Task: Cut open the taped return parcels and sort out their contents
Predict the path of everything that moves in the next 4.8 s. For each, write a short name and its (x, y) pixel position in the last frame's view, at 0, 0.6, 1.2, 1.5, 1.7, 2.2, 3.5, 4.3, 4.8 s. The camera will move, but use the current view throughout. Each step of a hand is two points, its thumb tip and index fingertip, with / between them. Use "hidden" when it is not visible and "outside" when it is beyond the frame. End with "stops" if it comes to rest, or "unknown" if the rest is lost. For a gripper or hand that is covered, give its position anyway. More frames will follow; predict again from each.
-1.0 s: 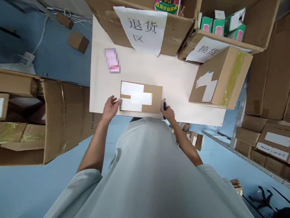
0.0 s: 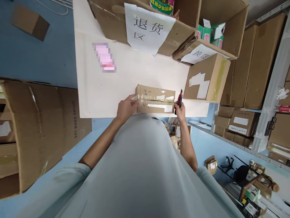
small taped cardboard parcel: (155, 101) (156, 101) (157, 100) (157, 100) (157, 100) (157, 101) (160, 101) stops
red and black utility knife: (179, 102) (150, 101) (147, 100) (153, 101) (162, 101) (182, 103) (184, 99) (155, 109) (149, 104)
left hand: (139, 101)/(136, 95) (140, 103)/(140, 96) (139, 101)/(140, 95) (139, 101)/(140, 95) (139, 101)/(139, 95) (140, 100)/(139, 96) (145, 103)/(143, 100) (151, 93)/(150, 89) (152, 96)/(151, 90)
right hand: (176, 103)/(175, 102) (152, 103)/(148, 96) (156, 102)/(146, 96) (158, 102)/(152, 98) (165, 102)/(163, 101) (181, 105)/(178, 103) (180, 99)/(176, 98) (154, 111)/(153, 102) (151, 116)/(151, 100)

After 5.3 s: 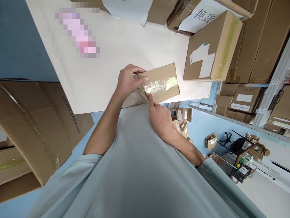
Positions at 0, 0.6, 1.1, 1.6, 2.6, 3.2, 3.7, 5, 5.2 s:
small taped cardboard parcel: (159, 84) (157, 82) (161, 83) (160, 83) (159, 86) (160, 86) (145, 88) (157, 85) (157, 84)
red and black utility knife: (148, 97) (146, 100) (181, 85) (179, 89) (178, 94) (176, 97) (172, 85) (146, 88) (143, 87)
left hand: (145, 79)/(145, 73) (145, 77)/(141, 72) (167, 81)/(167, 73) (174, 82)/(171, 75) (173, 83)/(171, 78) (177, 86)/(172, 78) (135, 89)/(124, 72) (140, 90)/(138, 84) (139, 90)/(138, 84)
right hand: (150, 111)/(148, 92) (156, 109)/(148, 98) (181, 87)/(178, 87) (181, 93)/(176, 88) (181, 102)/(180, 91) (179, 104)/(177, 96) (172, 85)/(169, 89) (151, 91)/(147, 87) (152, 89)/(145, 86)

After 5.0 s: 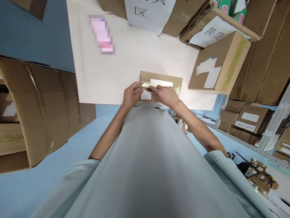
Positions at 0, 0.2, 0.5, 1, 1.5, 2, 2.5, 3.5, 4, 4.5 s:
small taped cardboard parcel: (161, 88) (161, 87) (161, 87) (160, 88) (161, 89) (159, 88) (150, 87) (162, 83) stops
red and black utility knife: (150, 89) (147, 88) (148, 88) (178, 90) (182, 92) (182, 92) (181, 93) (179, 88) (159, 93) (148, 88)
left hand: (144, 90)/(143, 84) (143, 90)/(143, 84) (143, 90)/(143, 83) (142, 89)/(142, 83) (145, 88)/(142, 83) (147, 86)/(141, 83) (135, 85)/(130, 81) (140, 75)/(140, 71) (148, 78)/(149, 69) (147, 77)/(150, 71)
right hand: (154, 92)/(151, 88) (155, 90)/(150, 87) (158, 90)/(151, 87) (182, 93)/(178, 90) (192, 96)/(183, 92) (191, 97)/(184, 93) (183, 93)/(176, 90) (180, 89)/(175, 85) (157, 93)/(158, 86) (149, 93)/(152, 86)

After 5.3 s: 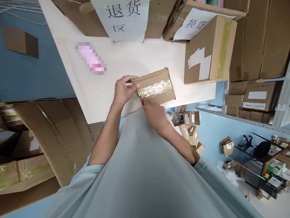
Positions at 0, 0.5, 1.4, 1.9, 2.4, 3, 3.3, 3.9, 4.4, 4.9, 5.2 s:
small taped cardboard parcel: (154, 87) (157, 88) (160, 86) (156, 87) (157, 89) (158, 89) (158, 90) (158, 89) (148, 93) (138, 99) (140, 94)
red and black utility knife: (143, 103) (149, 104) (184, 88) (178, 88) (178, 89) (180, 92) (180, 96) (179, 89) (179, 88) (176, 90) (176, 90)
left hand: (139, 86)/(139, 79) (144, 86)/(140, 81) (178, 83)/(175, 76) (176, 85)/(172, 79) (174, 85)/(174, 84) (173, 85)/(172, 85) (172, 86)/(172, 85) (172, 86)/(171, 84) (146, 96)/(147, 91) (122, 109)/(121, 103) (128, 101)/(121, 95)
right hand: (149, 108)/(146, 98) (156, 113)/(150, 102) (182, 91)/(180, 90) (177, 92)/(175, 89) (181, 95)/(179, 90) (179, 97)/(179, 95) (179, 99)/(179, 98) (179, 92)/(176, 91) (178, 91)/(177, 86) (165, 94)/(163, 91) (162, 94)/(160, 94)

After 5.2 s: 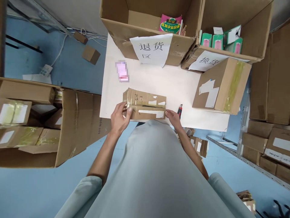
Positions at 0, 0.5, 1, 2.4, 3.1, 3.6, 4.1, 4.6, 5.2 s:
small taped cardboard parcel: (145, 105) (157, 103) (157, 102) (158, 106) (157, 104) stops
white foam wrapping sheet: hidden hidden (158, 108) (157, 103) (157, 103) (157, 103) (157, 103) (154, 102) (161, 104)
left hand: (131, 108)/(129, 102) (143, 105)/(140, 103) (142, 110)/(141, 104) (152, 112)/(156, 108) (141, 108)/(143, 101) (143, 108)/(144, 101) (144, 108)/(145, 100) (161, 112)/(162, 109) (159, 105)/(160, 106)
right hand: (165, 110)/(165, 111) (173, 111)/(174, 111) (173, 110)/(176, 106) (162, 108)/(162, 108) (176, 105)/(175, 93) (174, 107)/(174, 94) (176, 108)/(176, 95) (175, 108)/(175, 94) (177, 103)/(179, 92)

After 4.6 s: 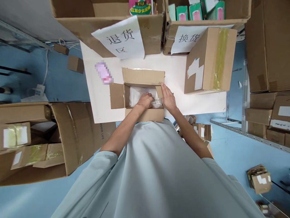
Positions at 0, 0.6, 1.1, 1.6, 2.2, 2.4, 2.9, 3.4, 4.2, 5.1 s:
white foam wrapping sheet: (142, 97) (147, 97) (142, 99) (139, 112) (146, 65) (155, 61) (140, 64) stops
left hand: (152, 106)/(153, 102) (145, 98)/(147, 99) (134, 90)/(139, 90) (144, 79)/(146, 82) (138, 76)/(146, 60) (134, 77)/(140, 66) (126, 99)/(128, 98) (130, 113)/(129, 103) (134, 112)/(128, 98) (130, 110)/(129, 109)
right hand: (164, 98)/(160, 84) (164, 93)/(163, 81) (166, 91)/(169, 79) (143, 95)/(151, 69) (156, 63)/(158, 53) (161, 58)/(157, 45) (161, 76)/(160, 69) (157, 99)/(155, 80) (159, 97)/(158, 82) unknown

